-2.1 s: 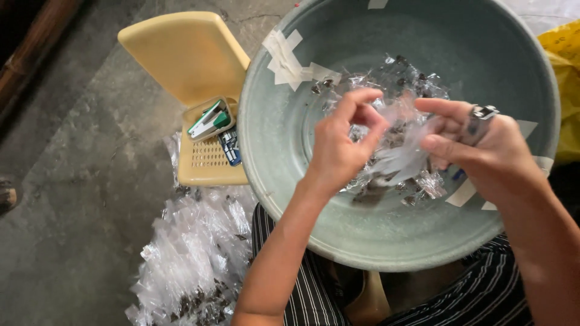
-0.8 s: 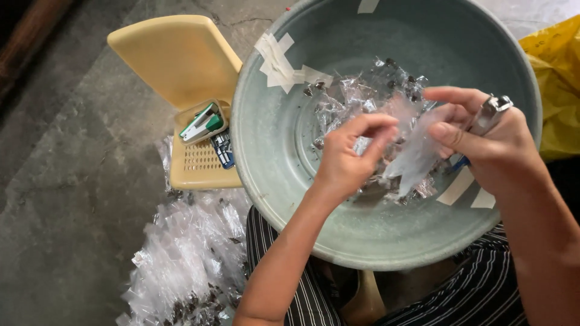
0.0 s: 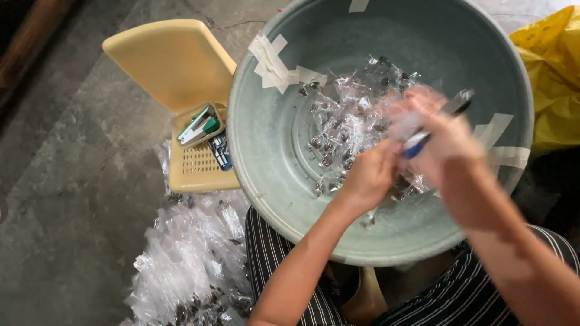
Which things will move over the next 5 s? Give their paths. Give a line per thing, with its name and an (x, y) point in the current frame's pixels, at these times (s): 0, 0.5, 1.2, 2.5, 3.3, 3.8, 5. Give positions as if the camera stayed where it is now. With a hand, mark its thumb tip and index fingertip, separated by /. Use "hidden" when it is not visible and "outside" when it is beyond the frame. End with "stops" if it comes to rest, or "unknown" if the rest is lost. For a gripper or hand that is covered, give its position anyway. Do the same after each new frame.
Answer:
silver and blue stapler: (440, 122) (436, 112) hidden (454, 87) (515, 103) (530, 100) (536, 111)
bunch of clear plastic sachets: (403, 134) (386, 180) (174, 284) hidden hidden hidden hidden
bunch of clear plastic sachets: hidden hidden hidden (407, 96) (435, 119) (448, 123) (456, 137)
left hand: (394, 145)/(397, 165) (376, 209)/(376, 210) (185, 294)/(157, 302) (323, 115)/(327, 113) (335, 115)/(338, 107) (349, 158)/(352, 161) (454, 164)/(454, 162)
right hand: (422, 95)/(420, 89) (422, 83)/(419, 113) (347, 159)/(353, 162) (424, 89)/(420, 85) (461, 90)/(458, 92) (476, 89)/(474, 87) (485, 112)/(491, 103)

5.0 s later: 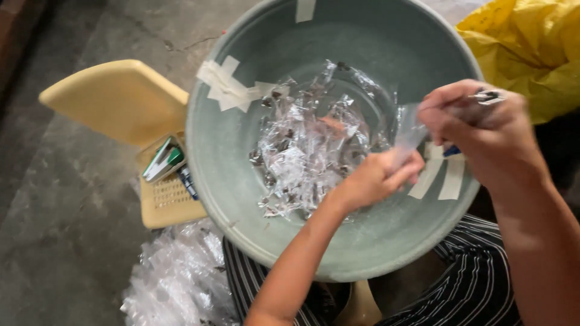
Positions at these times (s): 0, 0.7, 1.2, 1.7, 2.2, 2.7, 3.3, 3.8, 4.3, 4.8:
silver and blue stapler: (473, 110) outside (439, 110) (427, 122) (426, 106) (390, 109) (407, 100) (386, 108) (383, 74) (392, 99)
bunch of clear plastic sachets: (406, 140) (463, 121) (386, 147) (377, 166) (369, 138) (366, 178) (182, 313) hidden hidden hidden
bunch of clear plastic sachets: hidden hidden hidden hidden hidden hidden hidden hidden (356, 96) (340, 127)
left hand: (411, 166)/(413, 162) (378, 125)/(373, 126) (374, 130)/(375, 110) (371, 170)/(375, 167) (366, 147)/(377, 164) (370, 187)/(371, 197) (192, 322)/outside (309, 129)/(311, 119) (313, 101)/(308, 96) (333, 123)/(332, 100)
right hand: (425, 116)/(430, 106) (503, 95)/(522, 93) (392, 114)/(392, 101) (386, 140)/(372, 124) (389, 87)/(387, 78) (370, 75)/(370, 120) (395, 102)/(397, 105) (379, 116)/(383, 110) (358, 80)/(358, 75) (358, 97)/(349, 92)

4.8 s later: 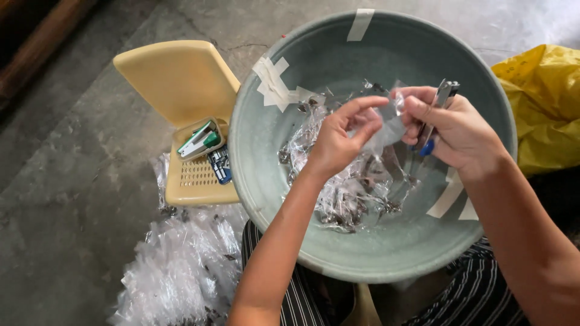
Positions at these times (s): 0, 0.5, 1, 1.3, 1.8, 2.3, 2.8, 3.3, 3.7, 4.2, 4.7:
silver and blue stapler: (438, 109) (494, 116) (445, 131) (460, 130) (450, 130) (455, 129) (466, 132) (561, 127) (502, 134) (445, 140) (413, 149)
bunch of clear plastic sachets: (385, 127) (417, 138) (393, 155) (402, 143) (397, 164) (390, 153) (418, 163) (473, 142) (493, 130) (413, 160) (382, 156)
left hand: (380, 122)/(385, 101) (355, 120)/(347, 99) (394, 147)/(384, 137) (352, 111)/(354, 112) (340, 117)/(334, 88) (376, 117)/(381, 117) (416, 152)/(426, 153) (425, 171)/(424, 156) (356, 149)/(358, 155) (399, 139)/(399, 138) (348, 115)/(334, 95)
right hand: (407, 103)/(398, 98) (443, 116)/(442, 113) (405, 144)/(403, 140) (416, 142)/(417, 137) (408, 138)/(410, 133) (412, 138)/(407, 112) (422, 144)/(418, 138) (508, 119)/(518, 117) (536, 123)/(544, 120) (423, 157)/(418, 130) (392, 165)/(383, 144)

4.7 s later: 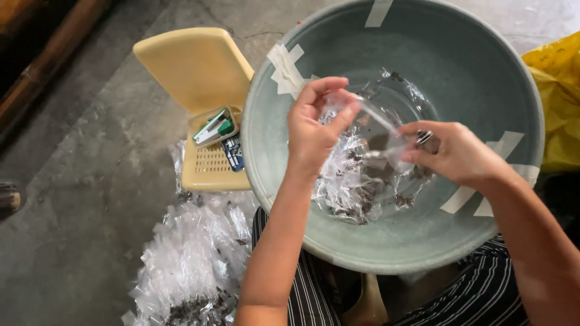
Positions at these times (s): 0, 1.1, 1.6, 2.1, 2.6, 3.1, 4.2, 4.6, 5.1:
silver and blue stapler: (426, 143) (467, 138) (468, 122) (435, 134) (456, 116) hidden (519, 110) (517, 114) (495, 126)
bunch of clear plastic sachets: (391, 149) (406, 167) (413, 151) (392, 145) (259, 223) (179, 269) hidden hidden hidden
bunch of clear plastic sachets: hidden hidden hidden hidden hidden hidden (443, 128) (452, 132) (435, 147)
left hand: (357, 106)/(344, 86) (394, 150)/(386, 75) (413, 153)/(425, 166) (387, 150)/(390, 157) (290, 232)/(296, 221) (189, 273)/(168, 269) (322, 184)/(322, 184) (367, 125)/(351, 110) (421, 145)/(426, 99)
right hand: (403, 159)/(395, 137) (422, 160)/(407, 121) (417, 136)/(423, 127) (419, 106)/(396, 114) (443, 84)/(440, 113) (365, 191)/(370, 196) (479, 97)/(483, 95) (464, 107)/(467, 104) (446, 129)/(441, 123)

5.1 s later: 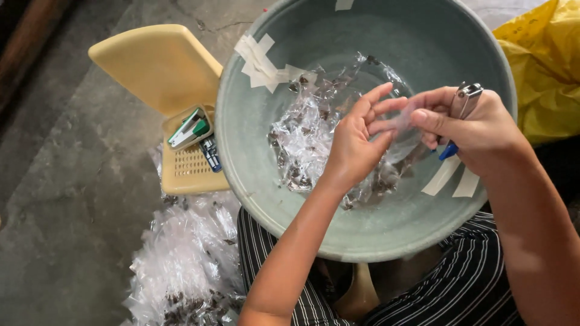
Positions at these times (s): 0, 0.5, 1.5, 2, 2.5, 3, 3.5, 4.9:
silver and blue stapler: (461, 110) (544, 141) outside outside outside (493, 101) (469, 99) hidden
bunch of clear plastic sachets: (404, 136) (484, 125) (527, 166) (520, 166) (521, 157) (446, 117) (410, 139) (179, 259)
left hand: (390, 135)/(391, 86) (404, 152)/(397, 145) (415, 138)/(417, 130) (402, 112)/(397, 107) (384, 111)/(385, 102) (416, 98)/(394, 77) (413, 131)/(419, 151) (199, 267)/(177, 263)
right hand: (413, 117)/(408, 110) (532, 106)/(543, 93) outside outside outside (453, 107)/(455, 86) (427, 96)/(428, 92) (379, 180)/(366, 179)

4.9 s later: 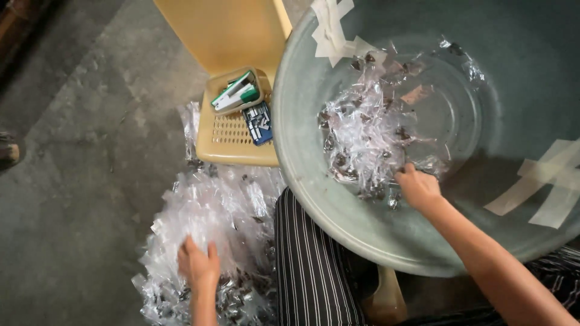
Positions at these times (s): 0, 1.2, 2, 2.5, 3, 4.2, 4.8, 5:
silver and blue stapler: hidden (508, 156) outside outside outside outside outside outside
bunch of clear plastic sachets: hidden (469, 160) (577, 165) (543, 155) (571, 154) (540, 166) outside (575, 151)
left hand: (214, 242)/(192, 234) (471, 163)/(459, 171) (435, 213)/(434, 213) (399, 127)/(404, 125) (409, 129)/(404, 132) (502, 210)/(500, 203) (434, 98)/(428, 99) (479, 93)/(471, 80)
right hand: (416, 185)/(400, 181) (473, 173)/(472, 158) outside outside outside outside outside outside

